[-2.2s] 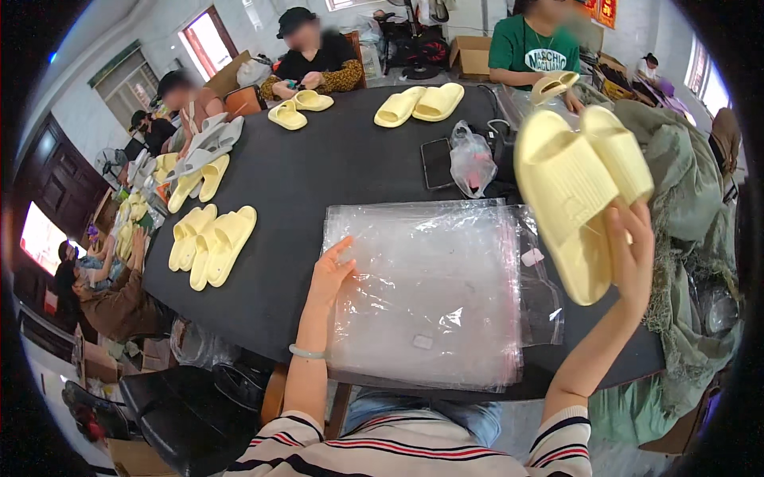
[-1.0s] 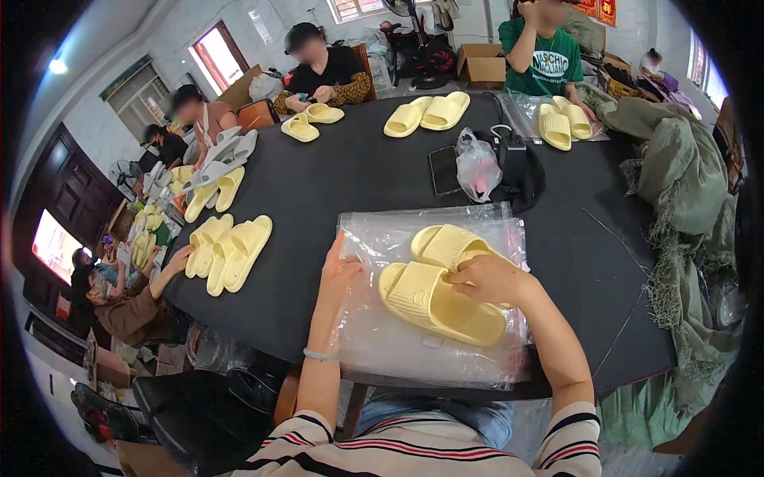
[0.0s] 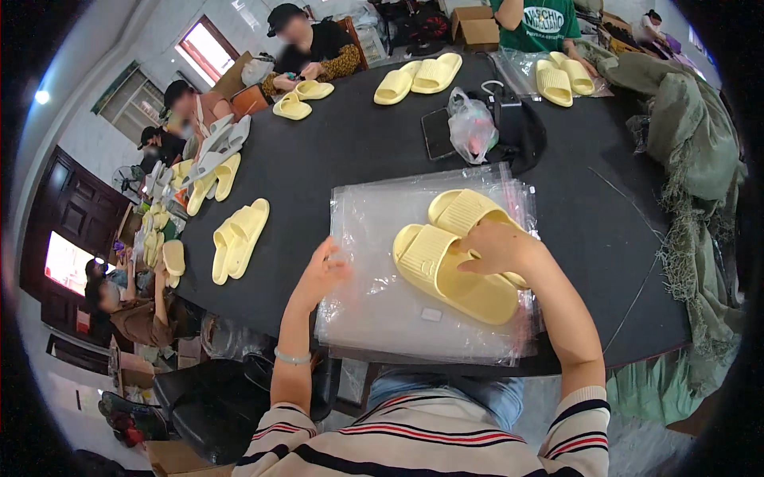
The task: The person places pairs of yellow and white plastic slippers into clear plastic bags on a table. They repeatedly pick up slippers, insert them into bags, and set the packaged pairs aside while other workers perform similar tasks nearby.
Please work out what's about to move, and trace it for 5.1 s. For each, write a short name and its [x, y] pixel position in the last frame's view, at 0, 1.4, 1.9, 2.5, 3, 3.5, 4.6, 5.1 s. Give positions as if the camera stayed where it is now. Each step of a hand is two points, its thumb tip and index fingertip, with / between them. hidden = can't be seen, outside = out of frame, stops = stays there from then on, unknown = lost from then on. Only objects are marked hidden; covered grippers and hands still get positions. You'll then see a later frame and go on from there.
pair of yellow slippers: [463, 254] [436, 294] [433, 295] [435, 294] [432, 297] [431, 297] [388, 270] [386, 271]
left hand: [346, 269]/[329, 237] [344, 268]/[340, 247] [351, 263]/[348, 237] [336, 275]/[334, 254] [339, 252]/[341, 235] [371, 276]/[366, 252] [360, 274]/[345, 250] [370, 284]/[351, 254]
right hand: [462, 271]/[455, 251] [448, 304]/[452, 296] [449, 305]/[453, 296] [448, 303]/[449, 294] [449, 304]/[452, 294] [450, 304]/[444, 292] [419, 290]/[419, 245] [475, 229]/[468, 207]

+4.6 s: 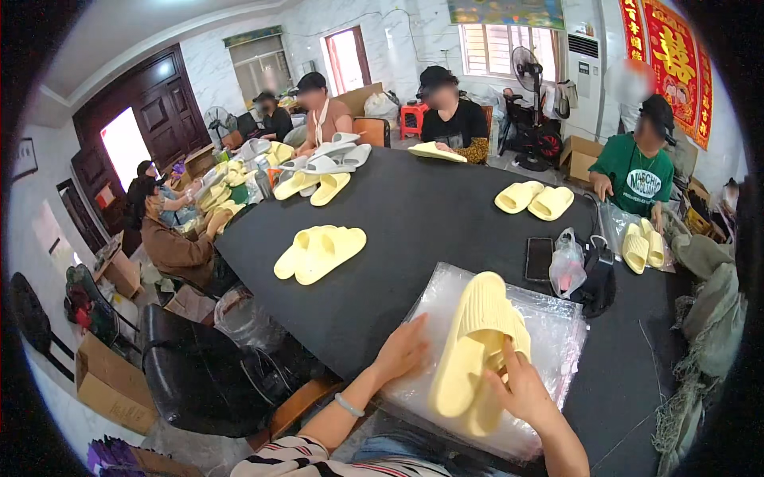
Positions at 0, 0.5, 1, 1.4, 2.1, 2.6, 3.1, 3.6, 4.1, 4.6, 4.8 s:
pair of yellow slippers: [480, 352] [473, 351] [470, 347] [406, 296] [361, 294] [339, 269] [304, 240] stops
left hand: [425, 343]/[422, 317] [440, 356]/[439, 324] [479, 362]/[480, 343] [396, 299]/[395, 282] [370, 337]/[365, 314] [337, 307]/[329, 285] [306, 272]/[285, 260] [316, 278]/[293, 271] unknown
right hand: [486, 377]/[501, 342] [536, 347]/[539, 328] [528, 353]/[529, 331] stops

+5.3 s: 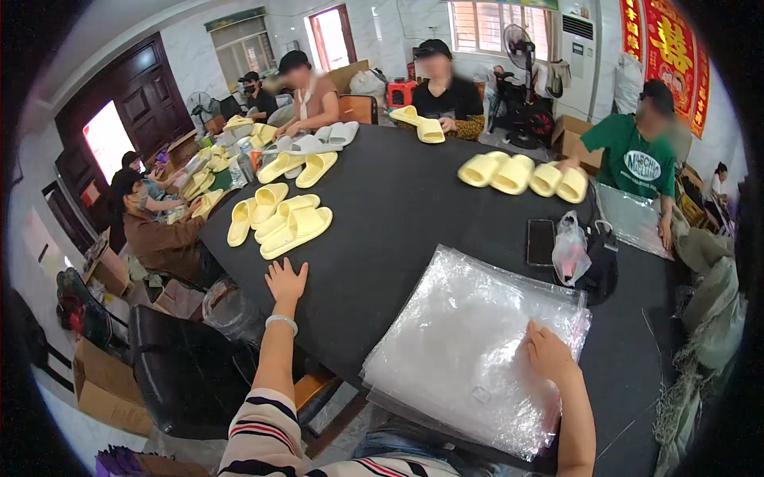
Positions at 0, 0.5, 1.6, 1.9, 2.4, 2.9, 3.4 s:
clear plastic zip bag: [475, 347] [475, 347] [475, 347] [475, 347] [475, 347] [475, 347] [490, 352]
left hand: [305, 264]/[283, 258] [305, 265]/[283, 259] [305, 265]/[284, 259] [304, 265]/[283, 259] [378, 260]/[369, 240] [461, 299]/[458, 268] [434, 269]/[437, 263]
right hand: [531, 348]/[535, 323] [530, 349]/[534, 325] [529, 348]/[533, 324] [529, 346]/[533, 323] [526, 346]/[531, 322] [531, 340]/[551, 307] [576, 310]/[565, 300]

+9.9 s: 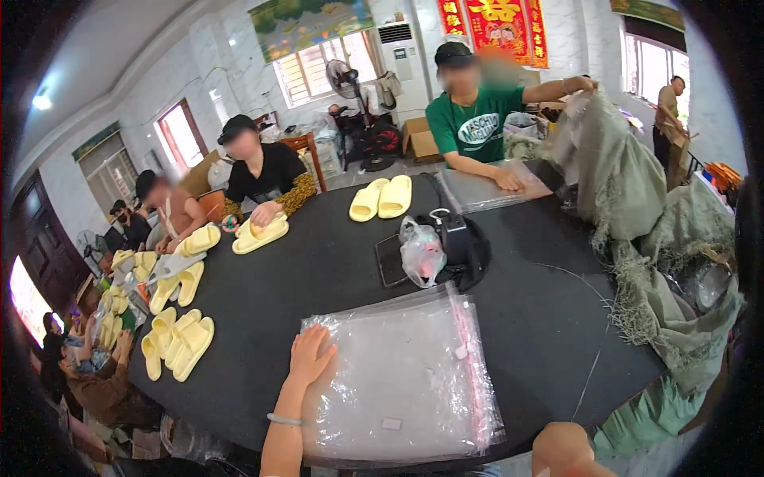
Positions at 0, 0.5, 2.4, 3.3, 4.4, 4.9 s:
pair of white slippers: hidden hidden [579, 221] [572, 226] [429, 286] [409, 370]
clear plastic zip bag: hidden hidden [585, 214] [577, 212] [377, 273] [383, 372]
left hand: [333, 350]/[325, 330] [332, 350]/[324, 329] [330, 349]/[322, 329] [333, 349]/[325, 329] [298, 328]/[307, 325] [269, 326]/[299, 322]

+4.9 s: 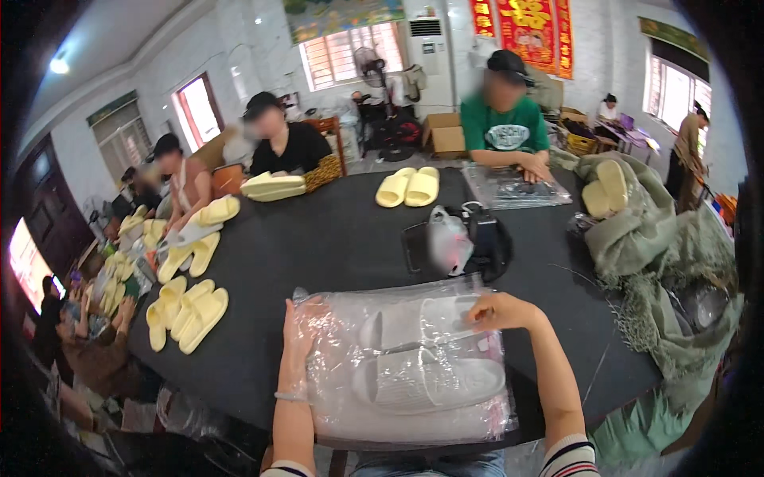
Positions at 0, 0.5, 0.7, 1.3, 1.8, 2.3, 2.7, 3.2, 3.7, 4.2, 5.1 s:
pair of white slippers: [430, 354] [421, 354] [421, 349] [432, 366] [444, 356] [577, 301] [562, 312] [574, 314] stops
left hand: [291, 301]/[322, 299] [302, 304]/[322, 295] [306, 307]/[327, 299] [319, 309]/[331, 308] [318, 309]/[332, 310] [320, 310]/[331, 311] [324, 311]/[333, 310] [329, 314]/[337, 309] [319, 306]/[327, 307] [329, 306]/[335, 305] [332, 354]/[314, 335]
right hand: [479, 332]/[472, 320] [453, 347]/[432, 312] [461, 343]/[439, 310] [458, 370]/[444, 340] [450, 357]/[436, 345] [582, 291]/[581, 286] [557, 278]/[559, 267] [482, 290]/[483, 265] [481, 311]/[472, 287] [465, 317]/[455, 294] [443, 363]/[445, 316]

